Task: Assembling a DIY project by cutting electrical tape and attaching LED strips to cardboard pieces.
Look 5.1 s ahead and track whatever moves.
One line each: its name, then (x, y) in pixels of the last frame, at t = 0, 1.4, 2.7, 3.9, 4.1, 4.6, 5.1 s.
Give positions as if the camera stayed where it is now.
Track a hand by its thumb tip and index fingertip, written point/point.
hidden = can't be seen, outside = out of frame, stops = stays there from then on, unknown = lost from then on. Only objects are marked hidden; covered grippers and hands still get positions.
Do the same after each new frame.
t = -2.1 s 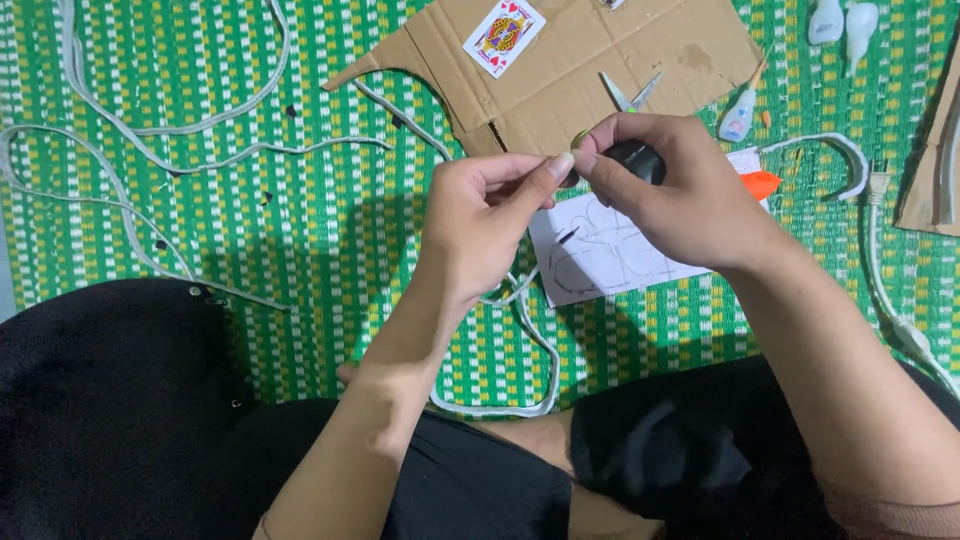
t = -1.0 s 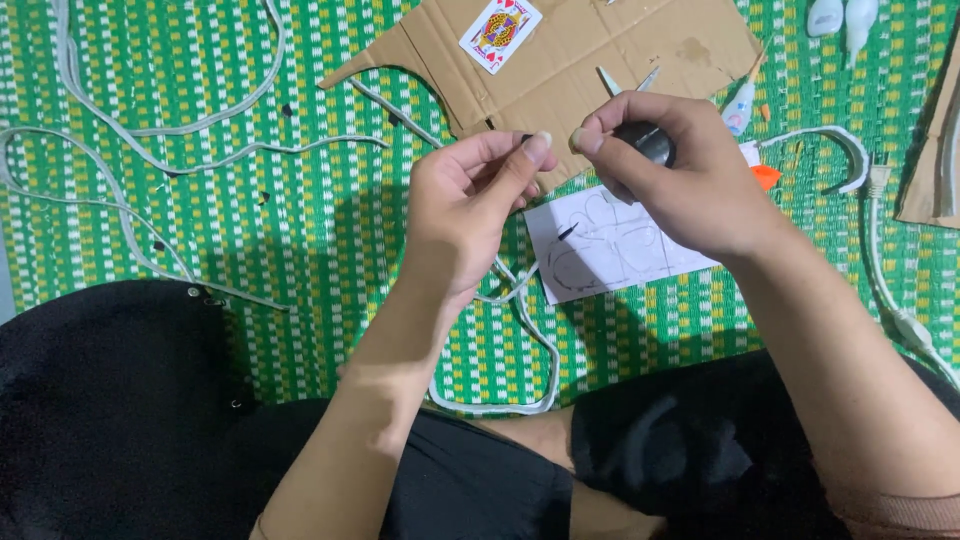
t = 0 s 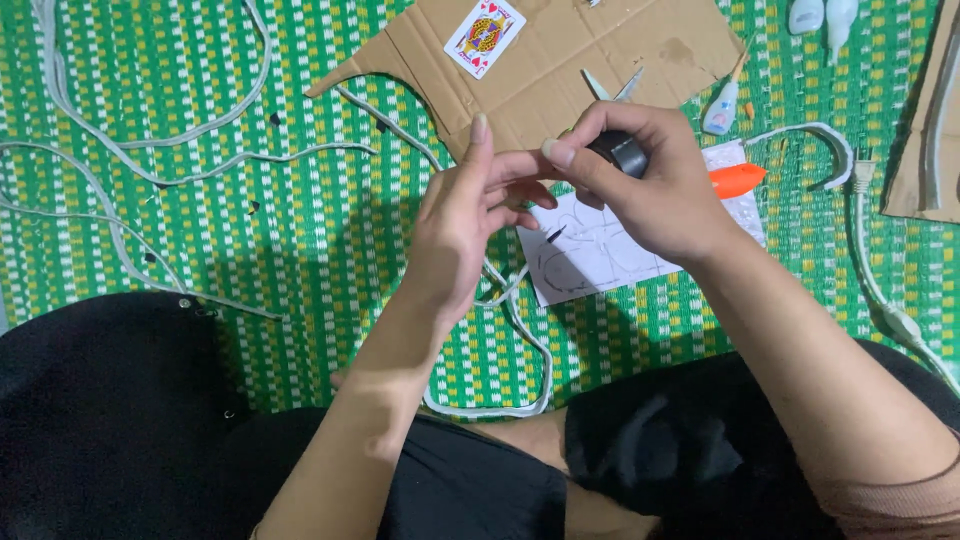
black electrical tape roll: (617, 156) (610, 164) (587, 184) (543, 203) (551, 201) (542, 204) (539, 209)
small black tape piece: hidden hidden hidden (471, 79) (492, 87) (472, 162) (478, 108)
left hand: (471, 131)/(561, 172) (469, 139)/(549, 179) (569, 183)/(562, 161) (517, 146)/(473, 68) (541, 185)/(492, 84) (523, 167)/(492, 152) (530, 186)/(481, 106)
right hand: (555, 158)/(568, 171) (550, 171)/(562, 181) (608, 165)/(567, 78) (563, 178)/(532, 163) (571, 173)/(539, 148) (557, 182)/(540, 159) (557, 182)/(540, 158)

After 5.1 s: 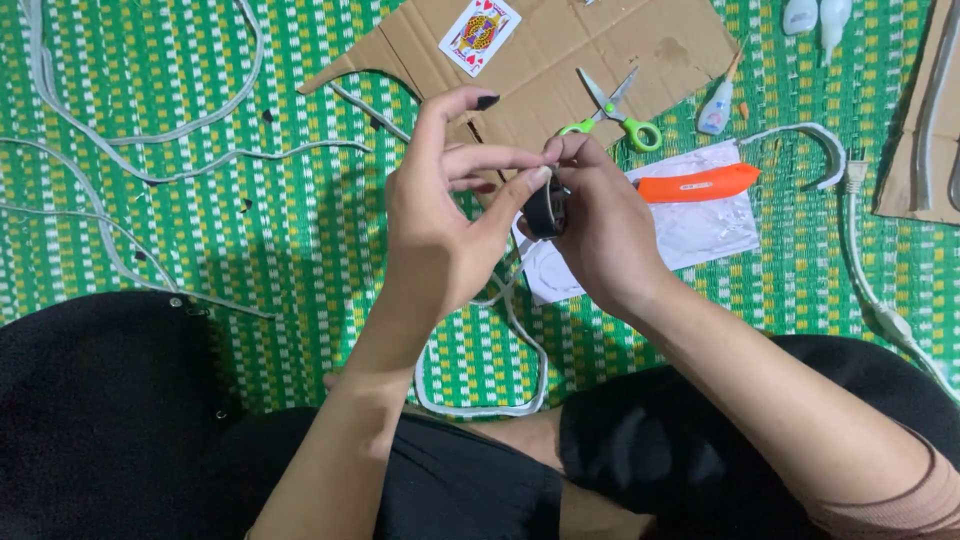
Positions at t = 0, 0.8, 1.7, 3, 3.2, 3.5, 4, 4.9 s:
black electrical tape roll: (546, 206) (546, 200) (545, 195) (542, 182) (534, 184) (545, 173) (561, 184) (561, 401)
small black tape piece: (486, 102) (476, 105) hidden (469, 132) (467, 121) (469, 97) (457, 79) (414, 271)
left hand: (538, 182)/(489, 100) (533, 157)/(477, 99) (522, 157)/(495, 112) (512, 152)/(476, 131) (504, 144)/(468, 119) (558, 177)/(474, 97) (559, 184)/(462, 73) (582, 354)/(437, 246)
right hand: (564, 178)/(547, 154) (562, 169)/(543, 167) (559, 167)/(535, 163) (568, 145)/(530, 151) (606, 103)/(650, 73) (585, 130)/(652, 100) (623, 121)/(636, 100) (578, 334)/(568, 296)

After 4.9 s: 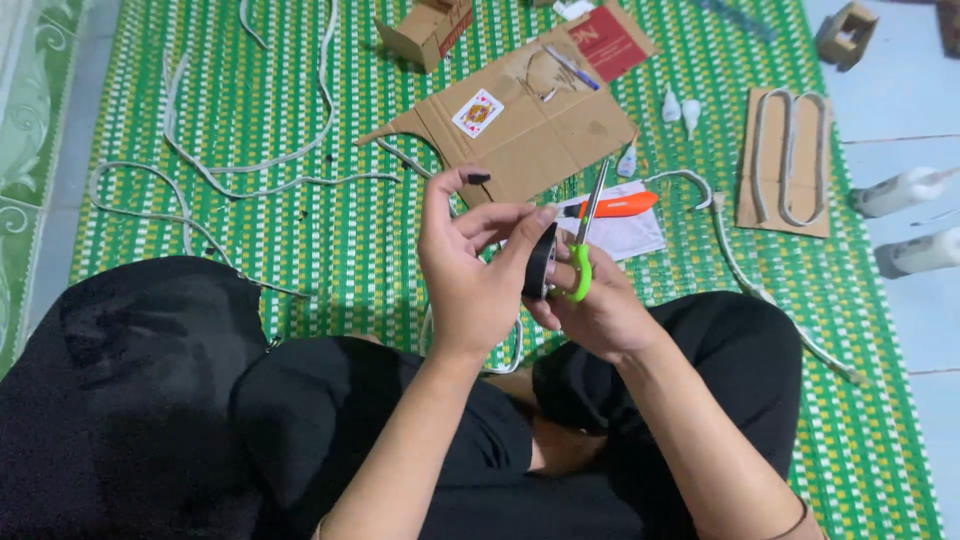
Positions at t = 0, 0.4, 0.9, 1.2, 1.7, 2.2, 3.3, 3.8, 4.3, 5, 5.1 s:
black electrical tape roll: (540, 261) (568, 326) (589, 361) (585, 368) (593, 384) (609, 404) (594, 388) (577, 395) (562, 388) stops
green-handled scissors: (581, 240) (700, 333) (699, 371) (694, 370) (681, 374) (668, 380) (663, 380) (651, 383) (631, 381) stops
small black tape piece: (477, 179) (496, 207) (556, 233) (555, 244) (581, 263) (593, 278) (574, 279) (553, 283) (535, 292) (524, 297) (525, 297)
left hand: (549, 220)/(486, 174) (551, 269)/(506, 196) (616, 409)/(563, 228) (608, 416)/(562, 236) (620, 428)/(585, 255) (615, 452)/(597, 268) (604, 432)/(580, 272) (581, 357)/(557, 286) (579, 347)/(544, 294) (577, 347)/(535, 300) (578, 348)/(538, 299)
right hand: (548, 270)/(541, 257) (656, 357)/(666, 326) (741, 420)/(712, 415) (734, 426)/(716, 403) (733, 411)/(705, 414) (715, 428)/(709, 427) (702, 430)/(727, 439) (699, 423)/(709, 442) (659, 430)/(703, 429) (640, 443)/(691, 440) (635, 440)/(683, 444)

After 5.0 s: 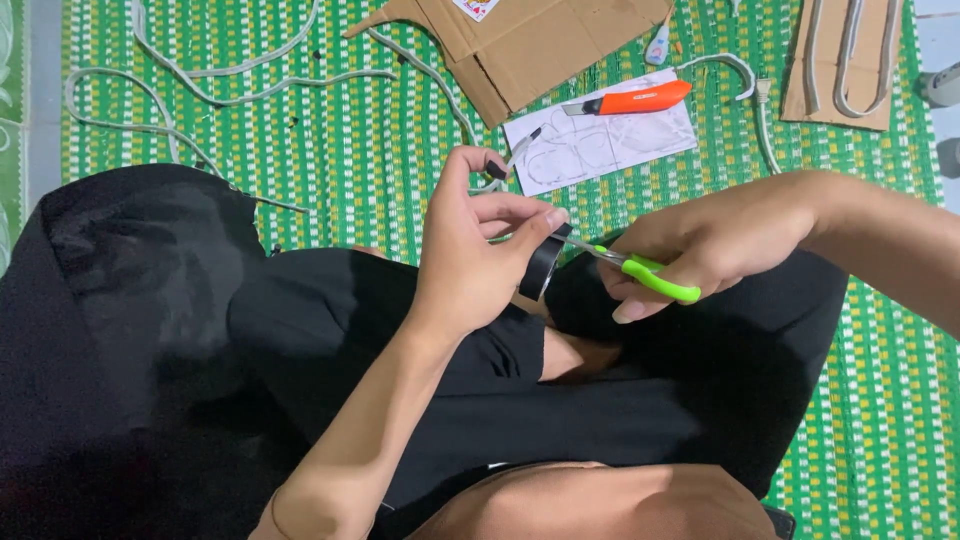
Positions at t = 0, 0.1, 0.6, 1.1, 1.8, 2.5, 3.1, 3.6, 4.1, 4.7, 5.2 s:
black electrical tape roll: (542, 266) (542, 266) (538, 268) (486, 242) (415, 207) stops
green-handled scissors: (610, 256) (608, 255) (606, 254) (597, 262) (588, 214) (556, 247) (556, 247) hidden hidden hidden hidden
small black tape piece: (495, 170) (496, 170) (493, 167) (499, 165) (500, 156) (518, 159) (511, 162) (550, 168) stops
small black tape piece: hidden hidden hidden (563, 219) (563, 194) (576, 188) (587, 206) (537, 253) (544, 263) stops
left hand: (555, 221)/(507, 173) (556, 222)/(510, 172) (557, 222)/(507, 171) (554, 212)/(511, 169) (516, 196)/(507, 155) (547, 207)/(524, 157) (551, 209)/(519, 160) (516, 255)/(565, 168) (562, 257)/(563, 169) (560, 256)/(564, 175) (560, 247)/(560, 172)
right hand: (623, 317)/(676, 311) (617, 314)/(668, 316) (618, 308)/(668, 311) (605, 323)/(652, 307) (619, 233)/(622, 233) (592, 194)/(586, 202) (601, 207)/(601, 209) (559, 239)/(553, 253) (560, 252)/(556, 258) (554, 251)/(547, 262) (549, 243)/(545, 258)

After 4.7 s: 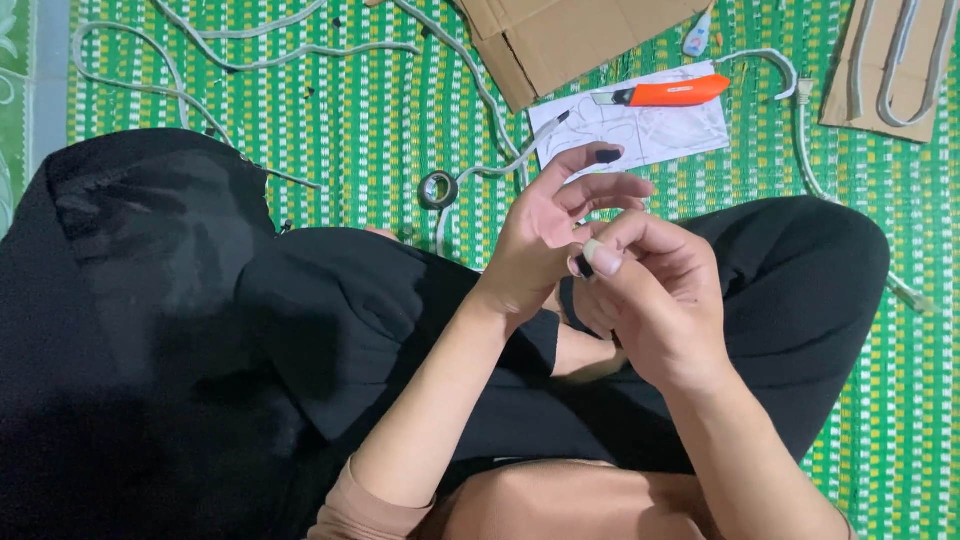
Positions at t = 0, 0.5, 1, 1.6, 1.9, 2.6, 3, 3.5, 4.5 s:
small black tape piece: (583, 266) (582, 260) (575, 255) (567, 251) (568, 256) (571, 268) (580, 270) (605, 252) hidden
left hand: (606, 259)/(616, 151) (605, 244)/(611, 146) (607, 252)/(609, 148) (583, 260)/(622, 151) (611, 256)/(623, 151) (604, 264)/(624, 151) (605, 265)/(622, 154) (607, 254)/(616, 153) (609, 254)/(613, 159)
right hand: (601, 254)/(590, 266) (596, 243)/(589, 261) (592, 246)/(594, 259) (617, 233)/(593, 271) (581, 249)/(595, 280) (589, 269)/(588, 255) (593, 262)/(596, 260) (631, 240)/(617, 245) (599, 254)/(600, 264)

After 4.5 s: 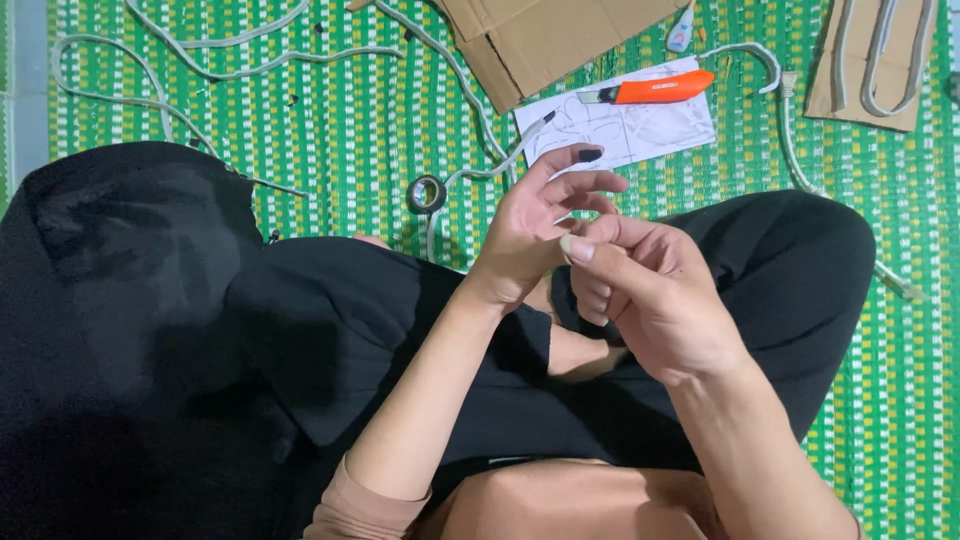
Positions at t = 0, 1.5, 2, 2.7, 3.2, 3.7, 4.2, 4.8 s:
small black tape piece: hidden (575, 253) (567, 253) (556, 253) (550, 254) (544, 255) hidden hidden
left hand: (594, 247)/(595, 153) (595, 247)/(597, 147) (592, 251)/(595, 147) (572, 246)/(598, 150) (591, 235)/(610, 155) (553, 251)/(600, 155) (574, 237)/(604, 158) (581, 228)/(608, 148)
right hand: (583, 248)/(584, 258) (586, 233)/(573, 253) (577, 239)/(568, 253) (574, 231)/(564, 254) (545, 260)/(527, 254) (559, 247)/(524, 236) (558, 241)/(529, 236) (581, 221)/(536, 224)

